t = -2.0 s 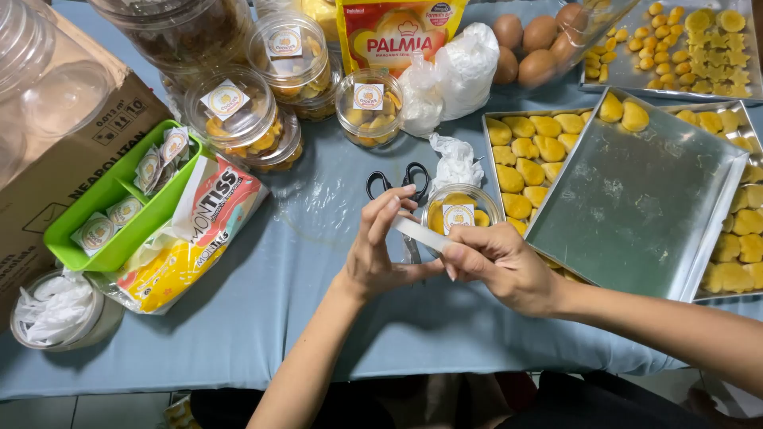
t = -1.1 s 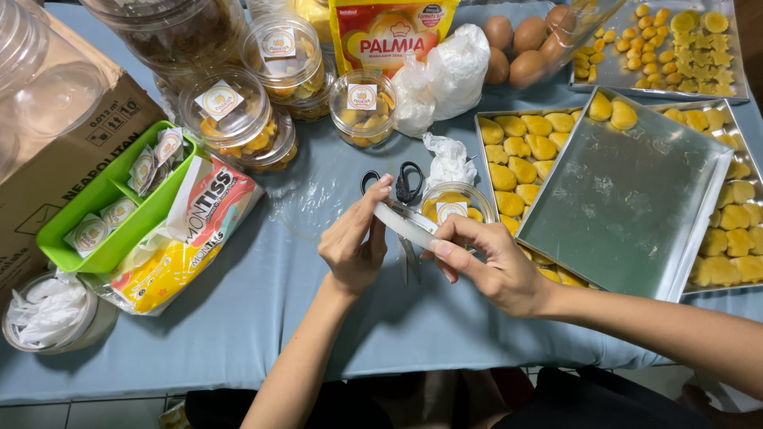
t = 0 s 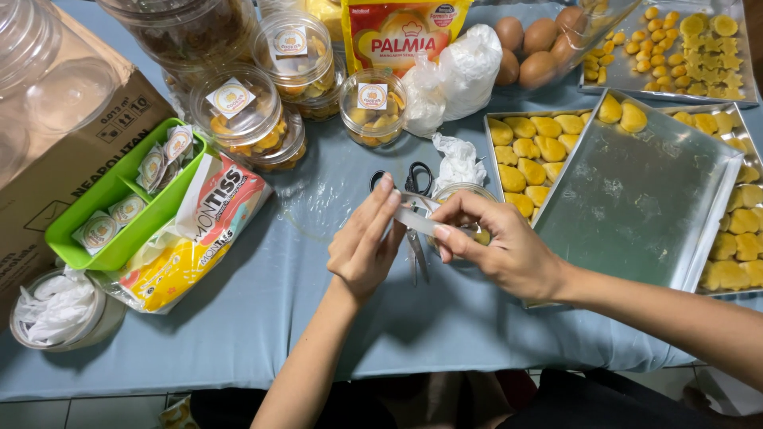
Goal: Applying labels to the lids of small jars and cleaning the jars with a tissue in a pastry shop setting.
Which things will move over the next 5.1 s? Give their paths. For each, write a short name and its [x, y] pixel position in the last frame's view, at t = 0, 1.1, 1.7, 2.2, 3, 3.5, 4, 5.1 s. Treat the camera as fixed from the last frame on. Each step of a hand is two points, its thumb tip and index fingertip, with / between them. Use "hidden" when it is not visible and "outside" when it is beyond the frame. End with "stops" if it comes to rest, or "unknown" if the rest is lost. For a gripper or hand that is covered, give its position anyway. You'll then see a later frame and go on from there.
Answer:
roll of clear tape: [417, 219] [422, 222] [436, 240] [433, 250] [441, 260] [439, 250] [410, 224] [413, 232]
left hand: [403, 208]/[400, 200] [408, 213]/[414, 218] [411, 210]/[406, 187] [406, 215]/[409, 197] [418, 232]/[437, 206] [432, 228]/[450, 210] [399, 192]/[405, 179] [405, 193]/[412, 184]
right hand: [438, 232]/[428, 237] [440, 236]/[429, 233] [477, 269]/[459, 262] [463, 287]/[458, 283] [453, 299]/[441, 301] [451, 284]/[423, 288] [421, 258]/[403, 280] [420, 274]/[404, 282]

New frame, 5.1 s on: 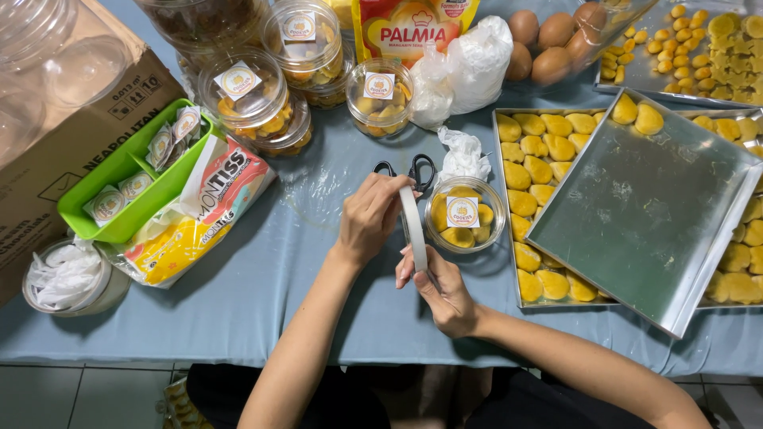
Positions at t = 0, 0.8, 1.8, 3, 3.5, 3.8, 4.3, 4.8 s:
left hand: [406, 189]/[415, 180] [403, 187]/[413, 171] [404, 189]/[412, 171] [407, 196]/[417, 186] [408, 217]/[430, 205] [420, 216]/[435, 196] [407, 210]/[416, 187] [412, 210]/[417, 198]
right hand: [417, 272]/[401, 279] [426, 260]/[408, 255] [433, 267]/[410, 260] [437, 269]/[413, 269] [432, 272]/[409, 272] [437, 264]/[413, 265] [433, 274]/[411, 275] [432, 279]/[410, 281]

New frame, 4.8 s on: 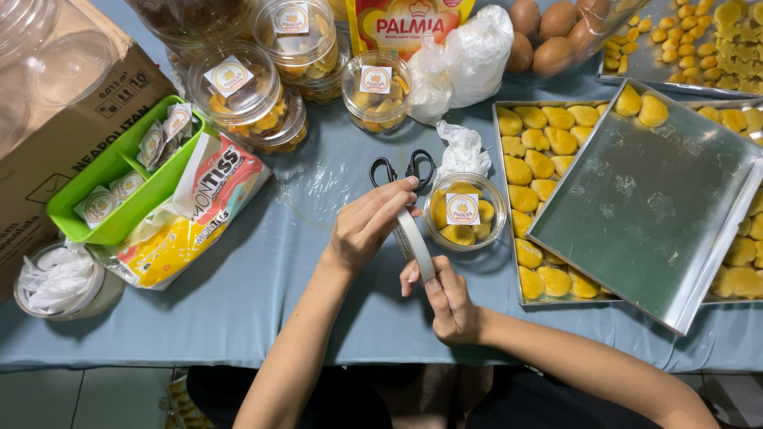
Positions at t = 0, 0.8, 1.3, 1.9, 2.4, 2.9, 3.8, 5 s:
left hand: [412, 210]/[417, 197] [428, 218]/[425, 211] [418, 208]/[421, 196] stops
right hand: [433, 280]/[410, 282] [434, 274]/[413, 283] [432, 280]/[402, 266] [431, 285]/[401, 263] [433, 274]/[408, 266] [433, 278]/[409, 267] [430, 280]/[406, 268] [432, 278]/[409, 274]

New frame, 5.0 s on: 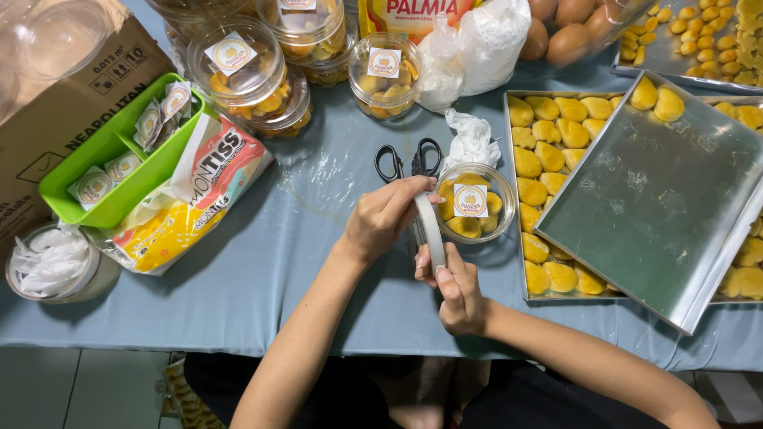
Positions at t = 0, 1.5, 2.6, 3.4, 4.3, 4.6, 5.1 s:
roll of clear tape: [429, 234] [429, 234] [431, 233] [431, 233] [405, 225] [413, 232] [429, 228]
left hand: [428, 196]/[435, 186] [426, 196]/[435, 188] [430, 197]/[437, 187] [430, 196]/[437, 187] [397, 218]/[395, 213] [409, 242]/[410, 238] [440, 286]/[427, 257]
right hand: [441, 271]/[416, 266] [442, 270]/[420, 270] [437, 275]/[417, 270] [442, 271]/[419, 271] [458, 253]/[454, 241] [472, 240]/[468, 238] [495, 233]/[485, 230]

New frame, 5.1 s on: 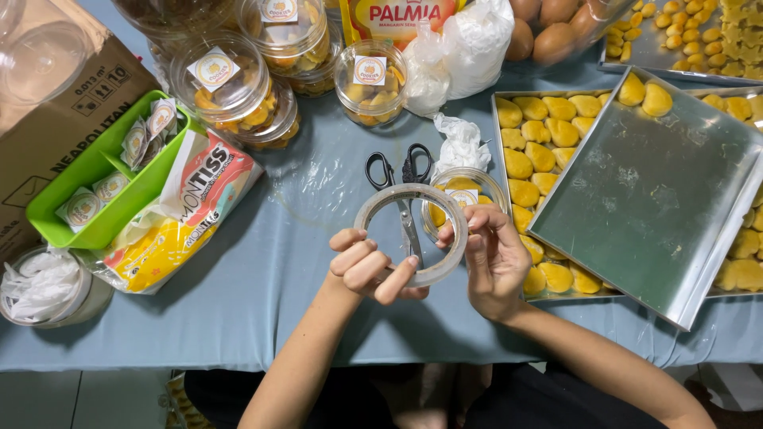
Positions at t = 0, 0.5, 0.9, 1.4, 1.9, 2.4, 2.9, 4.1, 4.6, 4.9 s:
roll of clear tape: [410, 235] [416, 230] [434, 210] [411, 174] [402, 154] [349, 146] [346, 199] [348, 192] stops
black-handled scissors: [404, 205] [404, 205] [404, 205] [404, 205] [404, 205] [404, 205] [393, 208] [443, 185] [401, 200] [411, 200]
left hand: [423, 292]/[409, 264] [429, 312]/[418, 271] [451, 265]/[436, 252] [432, 227]/[429, 210] [421, 202]/[426, 190] [373, 163]/[371, 159] [349, 160]/[349, 149] [326, 172]/[341, 159] [329, 175]/[348, 164] [328, 170]/[339, 158]
right hand: [475, 238]/[466, 234] [485, 225]/[471, 234] [507, 215]/[492, 215] [460, 258]/[458, 250] [439, 266]/[439, 252] [443, 163]/[442, 160] [412, 154]/[389, 163] [494, 232]/[518, 157] [430, 247]/[471, 188] [434, 238]/[477, 193]

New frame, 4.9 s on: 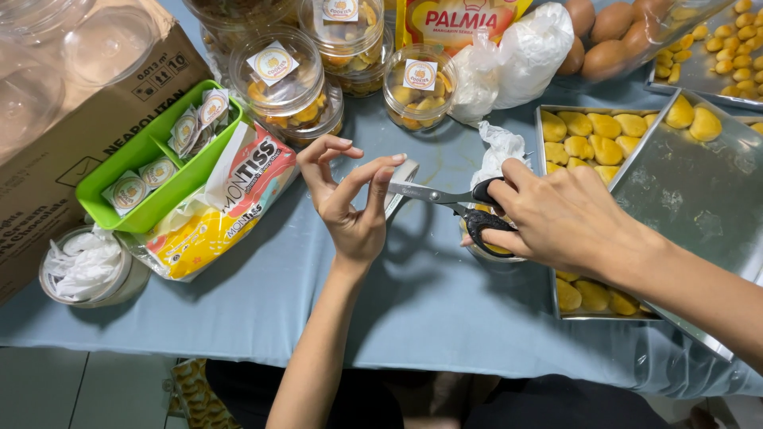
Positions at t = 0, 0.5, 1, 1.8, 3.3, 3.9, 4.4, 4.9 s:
roll of clear tape: [399, 189] [401, 185] [396, 182] [335, 168] [396, 210] stops
black-handled scissors: [453, 200] [464, 140] [438, 149] stops
short strip of clear tape: hidden hidden hidden [395, 150] [521, 206] [522, 206] [520, 210] [518, 213]
left hand: [382, 164]/[393, 153] [389, 167]/[394, 156] [365, 173]/[374, 138] [384, 154]/[378, 133] [496, 217]/[511, 205] [492, 213]/[505, 205] [496, 214]/[497, 179] [495, 217]/[497, 181]
right hand: [470, 240]/[518, 199] [481, 180]/[530, 143] [411, 191]/[411, 137] [411, 174]/[399, 161] [541, 215]/[532, 204] [547, 210]/[540, 209] [543, 216]/[543, 193] [543, 219]/[545, 188]

